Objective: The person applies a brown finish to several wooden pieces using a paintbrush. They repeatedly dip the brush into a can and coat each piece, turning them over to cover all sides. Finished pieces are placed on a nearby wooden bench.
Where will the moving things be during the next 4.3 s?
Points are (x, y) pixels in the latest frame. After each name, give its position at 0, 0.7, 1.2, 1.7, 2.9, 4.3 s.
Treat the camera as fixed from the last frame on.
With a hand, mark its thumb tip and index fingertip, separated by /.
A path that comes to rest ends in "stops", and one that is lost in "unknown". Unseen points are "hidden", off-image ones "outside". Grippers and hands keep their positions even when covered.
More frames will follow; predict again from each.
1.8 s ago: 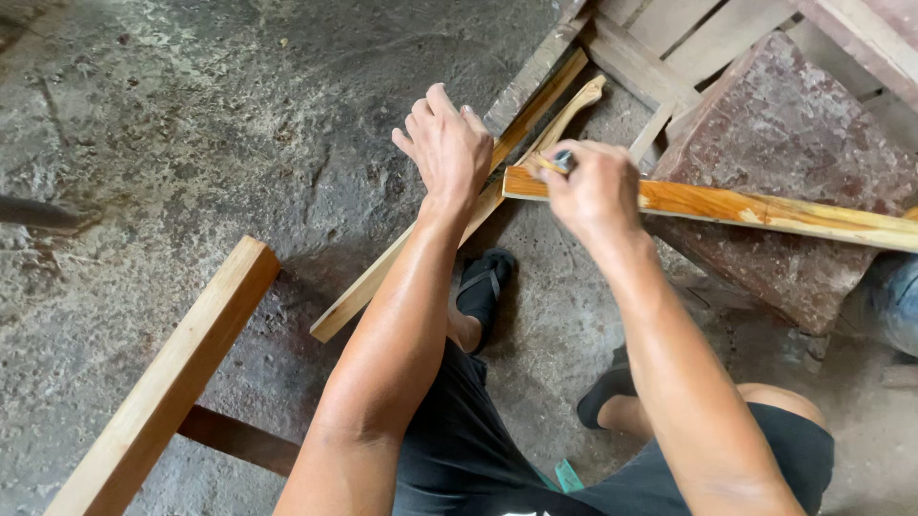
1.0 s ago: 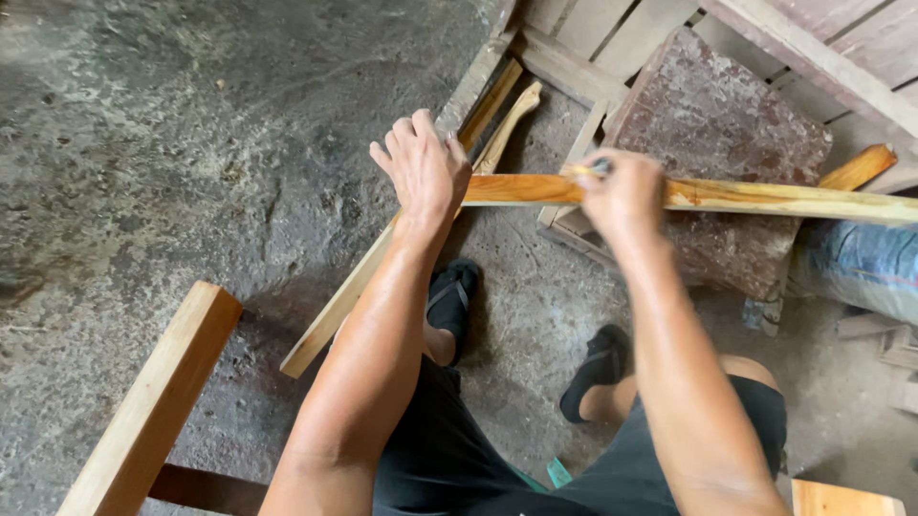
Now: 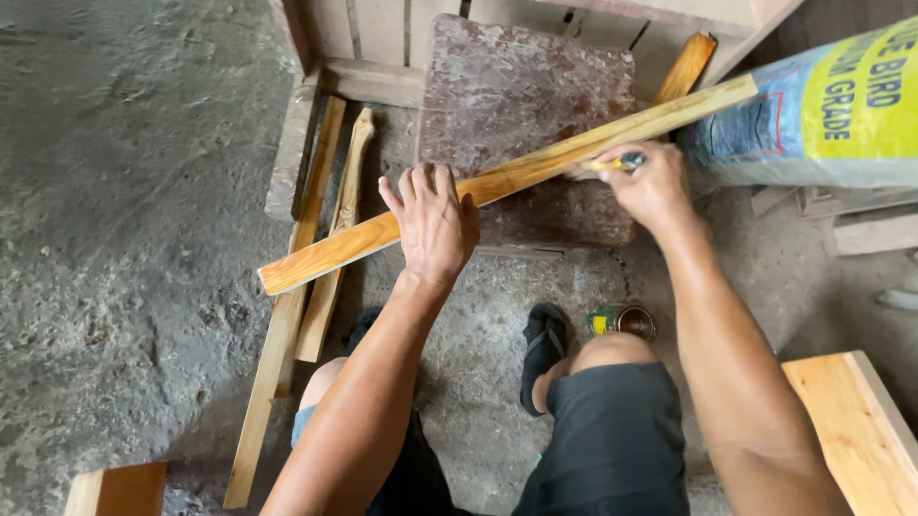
yellow-handled paintbrush: (605, 165) (575, 196) (670, 138) (700, 156) (696, 360) (756, 114)
long curved wooden slat: (516, 175) (548, 174) (551, 168) (555, 176) (536, 178) (552, 173)
left hand: (467, 200)/(445, 171) (470, 185)/(452, 150) (514, 213)/(496, 172) (541, 222)/(528, 182) (553, 244)/(551, 210) (540, 212)/(543, 178)
right hand: (584, 172)/(583, 159) (561, 201)/(561, 189) (648, 147)/(649, 142) (685, 166)/(689, 161) (692, 357)/(693, 354) (742, 110)/(743, 109)

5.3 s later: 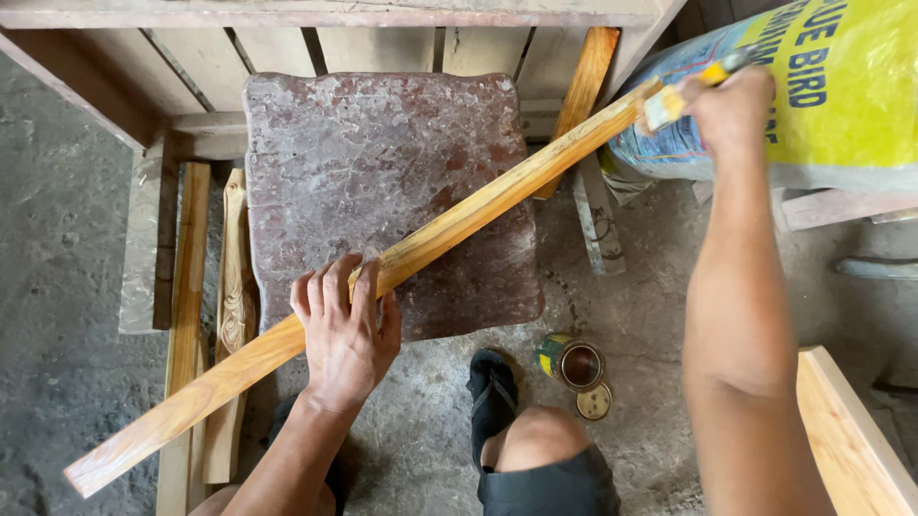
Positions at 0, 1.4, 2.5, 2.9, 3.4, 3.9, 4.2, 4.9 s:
yellow-handled paintbrush: (696, 86) (466, 261) (279, 274) (128, 396) (94, 443) (116, 388) (104, 399) (102, 438)
long curved wooden slat: (394, 264) (379, 237) (196, 346) (133, 403) (161, 377) (277, 281) (277, 280) (325, 240)
left hand: (385, 294)/(373, 256) (134, 447)/(85, 409) outside outside outside (94, 425)/(77, 394) (96, 423)/(70, 389) (83, 368)/(118, 386)
right hand: (699, 79)/(709, 73) (447, 262)/(451, 244) (242, 269)/(254, 263) (120, 415)/(121, 404) (97, 446)/(102, 437) (81, 403)/(91, 400) (92, 399)/(103, 390) (112, 443)/(109, 433)

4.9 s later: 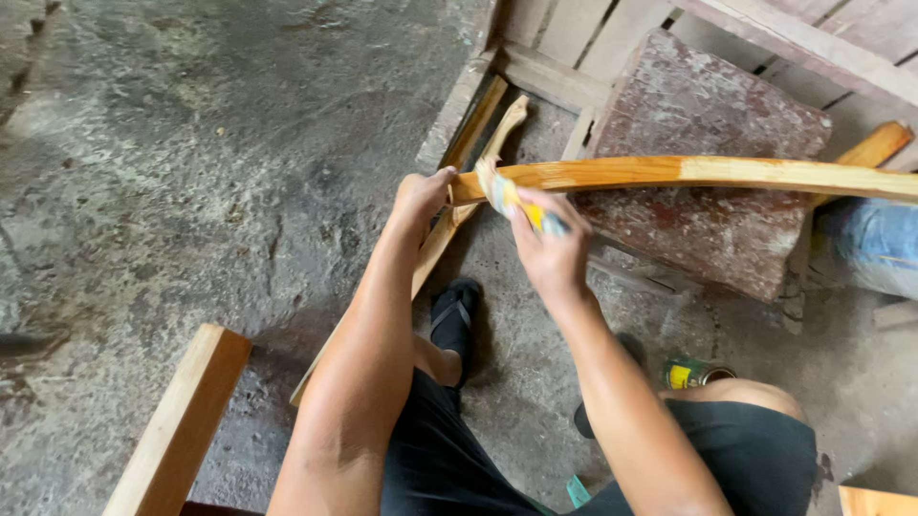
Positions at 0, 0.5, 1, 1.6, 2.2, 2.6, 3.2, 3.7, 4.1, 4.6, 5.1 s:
yellow-handled paintbrush: (521, 205) (684, 171) (795, 196) (671, 221) (693, 195) (739, 196) (827, 224) outside (900, 259) outside (854, 237)
long curved wooden slat: (681, 171) (767, 165) (748, 179) (716, 168) (714, 184) (702, 177) (714, 196) (733, 197) (739, 200) (756, 199) (756, 197)
left hand: (452, 170)/(445, 197) (532, 170)/(499, 141) (580, 196)/(593, 161) (575, 213)/(561, 202) (533, 186)/(544, 171) (533, 183)/(544, 170) (624, 210)/(629, 185) (632, 203)/(634, 191) (632, 209)/(635, 194) (635, 204)/(642, 192) (639, 204)/(642, 187)
right hand: (522, 212)/(529, 205) (681, 168)/(685, 166) (786, 190)/(790, 192) (662, 221)/(671, 211) (713, 186)/(713, 187) (750, 204)/(753, 202) (846, 215)/(833, 219) (916, 253)/(912, 255) outside outside (845, 236)/(836, 244)

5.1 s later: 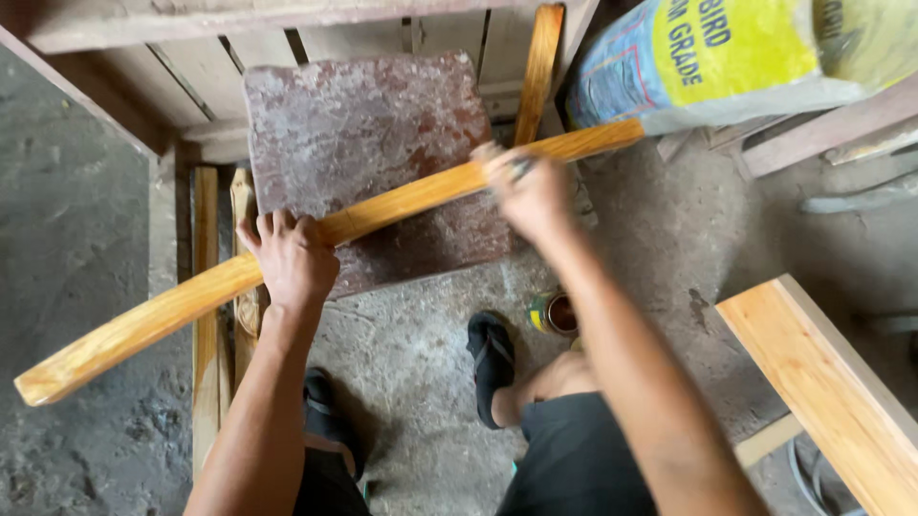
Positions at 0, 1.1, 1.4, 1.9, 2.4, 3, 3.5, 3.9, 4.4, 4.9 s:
yellow-handled paintbrush: (508, 165) (627, 203) (679, 196) (694, 194) (659, 185) (528, 198) (336, 286) (296, 297) (355, 264) (644, 281)
long curved wooden slat: (344, 225) outside outside outside (556, 10) (560, 98) stops
curved wooden slat with mortise slots: (207, 365) (207, 365) (207, 365) (207, 365) (207, 365) (207, 365) (207, 365) (203, 383) (193, 342) (305, 262)
left hand: (328, 247)/(316, 232) outside outside (588, 8)/outside (555, 19)/(536, 6) (391, 222)/(372, 163) (161, 434)/(99, 432) (223, 483)/(179, 485) outside (177, 414)/(151, 354)
right hand: (498, 171)/(502, 178) (626, 192)/(629, 190) (678, 186)/(679, 184) (688, 184)/(693, 181) (655, 177)/(662, 169) (526, 194)/(533, 188) (336, 288)/(330, 280) (304, 303)/(295, 294) (356, 264)/(351, 253) (641, 280)/(644, 275)

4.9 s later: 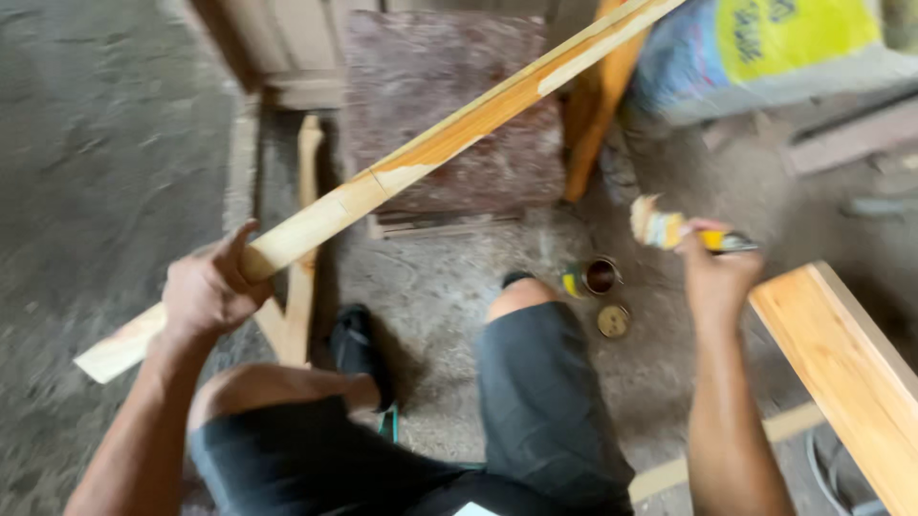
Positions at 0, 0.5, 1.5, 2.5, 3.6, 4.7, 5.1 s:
yellow-handled paintbrush: (688, 234) (630, 306) (651, 208) (714, 176) (531, 174) (547, 173) (604, 166)
curved wooden slat with mortise slots: (384, 179) (435, 192) (420, 205) (408, 207) (433, 200) (419, 201) (417, 198)
left hand: (267, 283)/(254, 227) (344, 252)/(340, 203) (337, 231)/(332, 205) (338, 238)/(325, 200) (363, 232)/(360, 206) (371, 227)/(371, 200) (374, 222)/(373, 193)
right hand: (685, 232)/(689, 229) (626, 300)/(631, 300) (644, 215)/(654, 204) (707, 175)/(715, 170) (511, 173)/(518, 171) (559, 165)/(565, 169) (623, 160)/(627, 157)

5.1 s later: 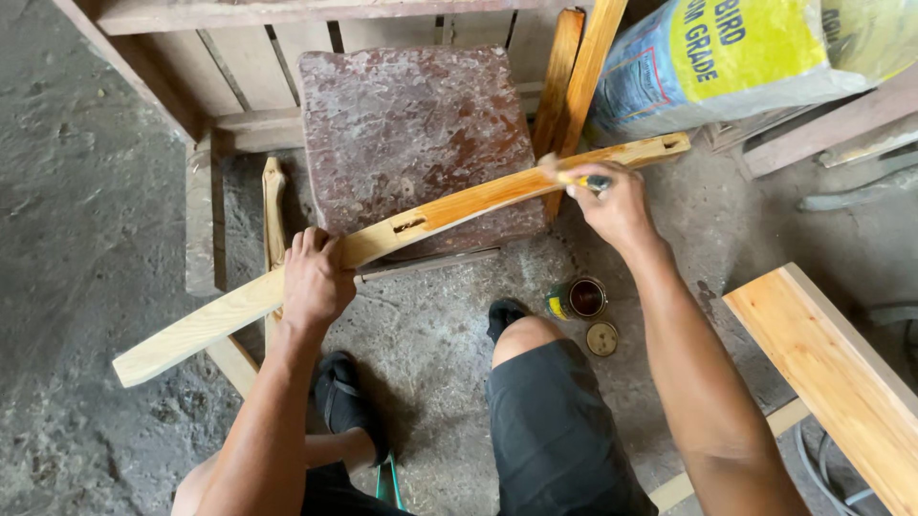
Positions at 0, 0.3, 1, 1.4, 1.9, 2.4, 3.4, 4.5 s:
yellow-handled paintbrush: (578, 178) (610, 171) (705, 148) (706, 156) (659, 160) (620, 211) (655, 238) (502, 200)
curved wooden slat with mortise slots: (390, 234) (395, 230) (397, 225) (399, 227) (399, 223) (394, 226) (351, 243) (403, 245)
left hand: (350, 267)/(344, 237) (352, 262)/(349, 229) (356, 258)/(351, 221) (357, 259)/(353, 220) (358, 257)/(353, 219) (333, 266)/(327, 240) (286, 272)/(277, 252) (329, 291)/(330, 273)
right hand: (596, 170)/(599, 166) (615, 168)/(616, 164) (698, 150)/(703, 147) (703, 154)/(707, 151) (644, 173)/(645, 167) (622, 205)/(626, 198) (669, 239)/(661, 240) (483, 211)/(483, 200)

